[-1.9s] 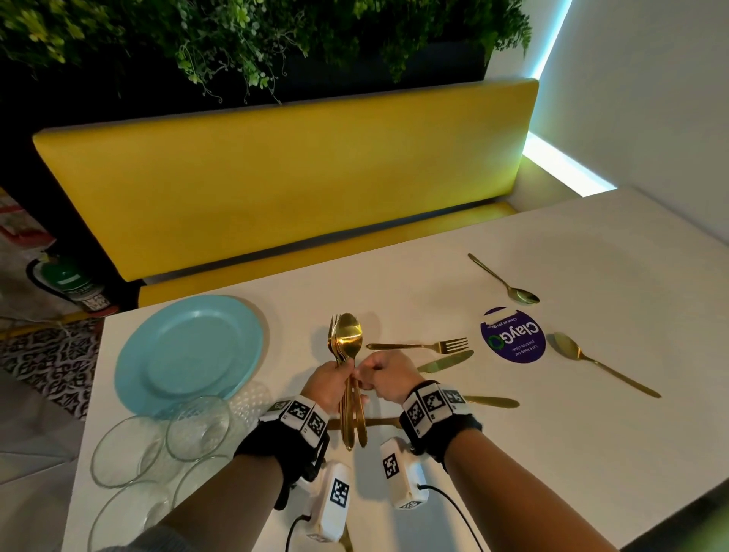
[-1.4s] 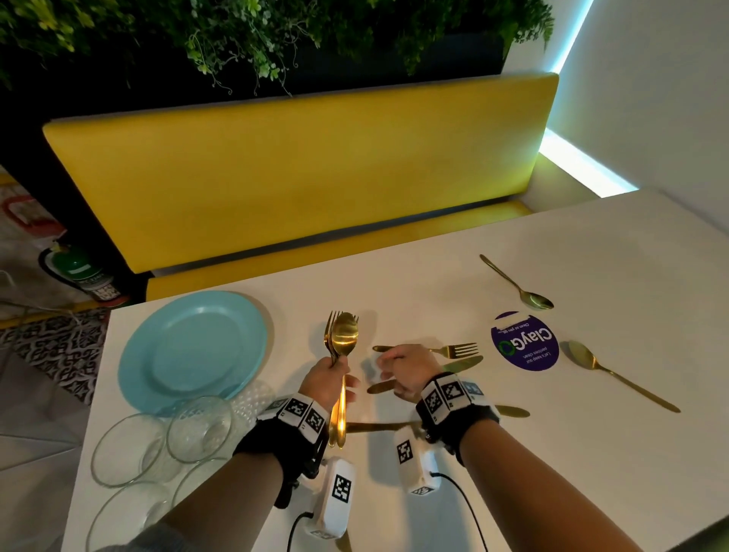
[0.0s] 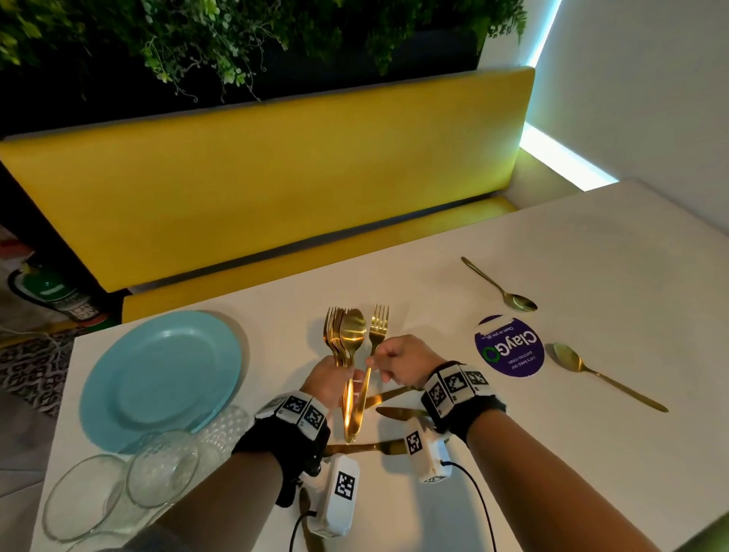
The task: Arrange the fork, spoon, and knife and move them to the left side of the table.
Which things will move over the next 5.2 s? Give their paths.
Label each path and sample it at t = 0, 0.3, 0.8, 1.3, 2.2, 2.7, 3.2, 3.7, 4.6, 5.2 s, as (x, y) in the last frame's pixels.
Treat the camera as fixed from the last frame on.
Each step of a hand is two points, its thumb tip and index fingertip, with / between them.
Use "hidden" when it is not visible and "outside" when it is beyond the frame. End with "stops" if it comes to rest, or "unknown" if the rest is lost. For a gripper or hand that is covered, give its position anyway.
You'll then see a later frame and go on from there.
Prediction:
bunch of gold forks and spoons: (345, 364) (365, 360) (344, 351) (343, 347) (378, 342) (395, 365) (417, 362) (421, 369) (364, 443) outside
gold spoon: (500, 288) (500, 288) (500, 288) (480, 282) (399, 359) (408, 373) hidden hidden hidden hidden
gold spoon: (603, 376) (603, 376) (603, 376) (603, 376) (603, 376) (603, 376) (613, 375) (602, 385) (397, 529) outside
left hand: (355, 373)/(360, 370) (369, 376)/(381, 368) (347, 361)/(360, 357) (346, 354)/(358, 350) (396, 371)/(395, 362) (401, 391)/(410, 381) (426, 370)/(430, 374) (427, 376)/(438, 380) (376, 475)/(381, 472) outside
right hand: (364, 357)/(378, 373) (369, 358)/(380, 367) (452, 295)/(459, 301) (481, 293)/(485, 298) (404, 338)/(403, 346) (420, 348)/(413, 349) (594, 371)/(593, 378) (593, 379)/(586, 378) (405, 449)/(400, 480) outside

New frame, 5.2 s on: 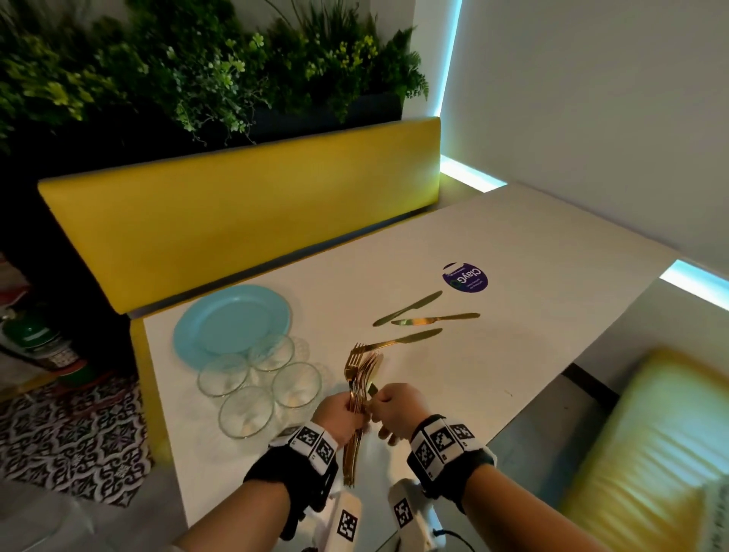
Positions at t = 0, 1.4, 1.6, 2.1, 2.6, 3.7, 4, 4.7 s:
bunch of gold forks and spoons: (357, 404) (308, 460) (308, 458) (313, 457) (326, 466) stops
gold knife: (386, 434) (389, 412) (390, 412) (391, 410) (395, 411) (357, 338) (347, 336) (358, 341)
gold knife: (399, 340) (399, 340) (399, 340) (399, 340) (399, 340) (399, 340) (399, 343) (413, 371)
left hand: (365, 419)/(370, 412) (295, 492)/(290, 466) (296, 474)/(290, 455) (292, 448)/(303, 436) (336, 421)/(341, 414) (362, 338)/(369, 342) (352, 329)/(359, 337) (361, 335)/(367, 343)
right hand: (371, 403)/(372, 418) (386, 445)/(393, 458) (387, 445)/(394, 455) (400, 429)/(405, 433) (409, 427)/(412, 428) (388, 348)/(388, 356) (382, 334)/(391, 351) (403, 359)/(406, 369)

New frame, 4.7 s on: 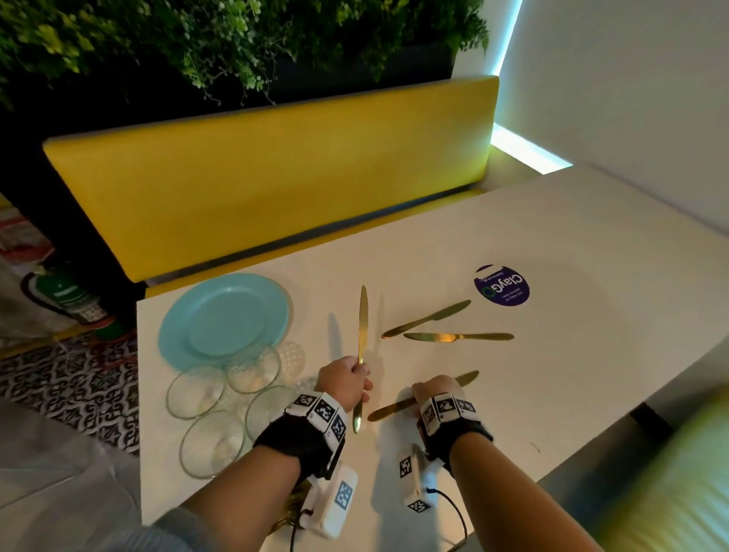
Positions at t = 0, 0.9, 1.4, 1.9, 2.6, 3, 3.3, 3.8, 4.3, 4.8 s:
gold knife: (361, 357) (356, 363) (397, 338) (399, 322) (383, 318) (382, 321) (380, 312) (380, 314) (357, 306) (358, 306)
gold knife: (424, 397) (425, 405) (401, 348) (402, 327) (383, 322) (383, 325) (381, 317) hidden hidden hidden
gold knife: (459, 337) (459, 337) (459, 337) (459, 337) (462, 343) (465, 349) (445, 323) (385, 323) (362, 312) (364, 314)
left hand: (362, 358)/(369, 366) (356, 367)/(365, 379) (393, 350)/(402, 357) (395, 346)/(395, 352) (379, 335)/(389, 342) (383, 329)/(383, 340) (380, 326)/(389, 332) (383, 321)/(388, 330) (356, 325)/(366, 325) (363, 320)/(365, 323)
right hand: (412, 385)/(414, 397) (410, 404)/(419, 413) (401, 349)/(406, 362) (404, 343)/(400, 346) (465, 334)/(466, 336) (471, 342)/(472, 346) (452, 329)/(450, 339) (388, 333)/(385, 333) (413, 312)/(417, 329) (414, 320)/(417, 326)

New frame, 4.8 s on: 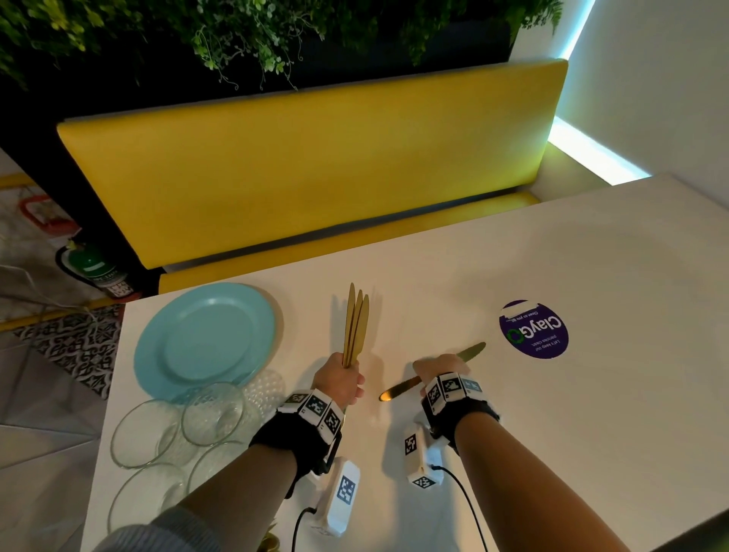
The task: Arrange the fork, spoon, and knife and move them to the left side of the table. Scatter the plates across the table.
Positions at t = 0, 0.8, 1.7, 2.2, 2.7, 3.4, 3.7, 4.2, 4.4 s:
gold knife: (346, 348) (365, 365) outside outside outside outside outside hidden hidden
gold knife: (357, 352) (374, 366) hidden hidden hidden hidden hidden hidden hidden
gold knife: (433, 372) (423, 377) (346, 551) hidden hidden hidden hidden hidden hidden
left hand: (354, 360)/(357, 363) (370, 380)/(378, 381) outside outside outside outside outside/(197, 533) (131, 342)/(132, 330) (133, 343)/(110, 352)
right hand: (417, 364)/(418, 374) (413, 383)/(417, 392) outside outside outside outside outside (282, 360)/(281, 372) (269, 331)/(278, 343)

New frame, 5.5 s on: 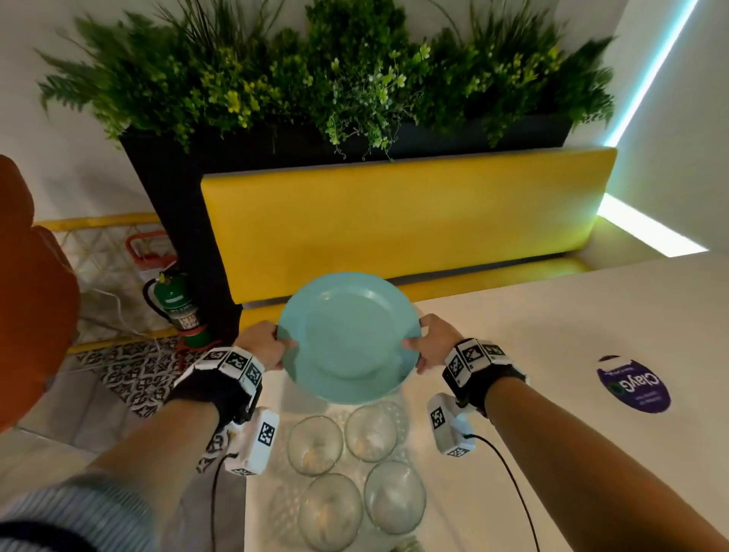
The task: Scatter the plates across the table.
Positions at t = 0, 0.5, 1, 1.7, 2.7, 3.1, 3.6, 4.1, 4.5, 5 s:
teal plate: (349, 337) (392, 322) (516, 476) (706, 490) outside outside outside outside stops
teal plate: hidden hidden hidden (542, 417) (559, 377) (566, 382) (579, 401) (592, 465) (609, 514) (612, 543)
teal plate: hidden hidden hidden hidden hidden hidden hidden hidden (507, 458) (470, 417)
left hand: (294, 343)/(291, 354) (322, 313)/(328, 314) (427, 419)/(430, 434) (508, 389)/(489, 390) (530, 350)/(512, 354) (541, 355)/(520, 358) (551, 367)/(530, 370) (550, 409)/(534, 413) (460, 420)/(445, 415) (411, 390)/(397, 386)
right hand: (404, 341)/(414, 330) (473, 335)/(473, 332) (613, 528)/(622, 533) outside outside outside outside (668, 517)/(688, 542) outside outside

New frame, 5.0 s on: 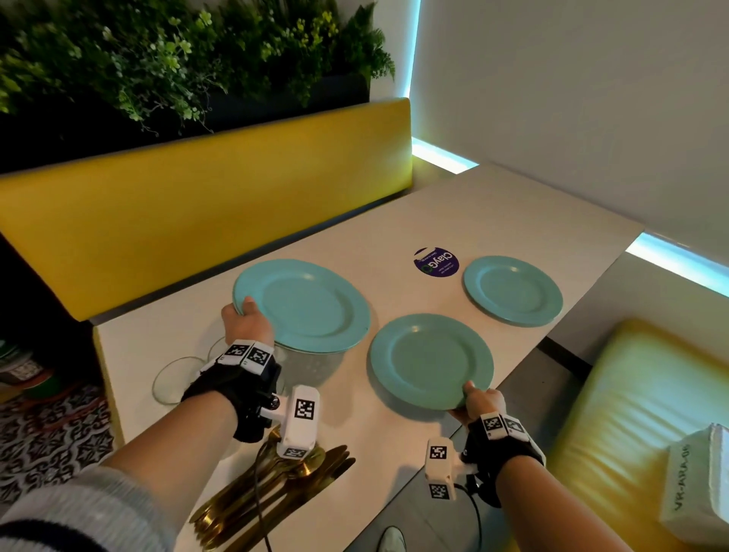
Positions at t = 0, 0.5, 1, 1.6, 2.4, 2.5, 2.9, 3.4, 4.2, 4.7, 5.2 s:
teal plate: (431, 361) (424, 368) (422, 375) (422, 375) (415, 390) (413, 391) (405, 403) stops
teal plate: (302, 305) (325, 305) (382, 264) (391, 259) (366, 268) (367, 268) (381, 260) (384, 249) (408, 226) (407, 220) (401, 218)
teal plate: hidden hidden hidden hidden hidden hidden hidden (328, 240) (327, 253) (331, 257) (329, 264)
left hand: (245, 297)/(239, 304) (269, 292)/(266, 299) (337, 251)/(334, 259) (349, 247)/(342, 255) (322, 255)/(317, 263) (324, 255)/(318, 262) (336, 246)/(333, 253) (327, 241)/(323, 243) (288, 249)/(283, 255) (296, 252)/(292, 256) (294, 265)/(291, 267)
right hand: (461, 385)/(462, 391) (456, 402)/(456, 410) (506, 330)/(506, 337) (525, 324)/(523, 319) (460, 335)/(474, 342) (458, 337)/(472, 344) (463, 284)/(464, 299) (420, 255)/(418, 258) (429, 238)/(428, 243) (419, 235)/(422, 246) (386, 263)/(380, 266)

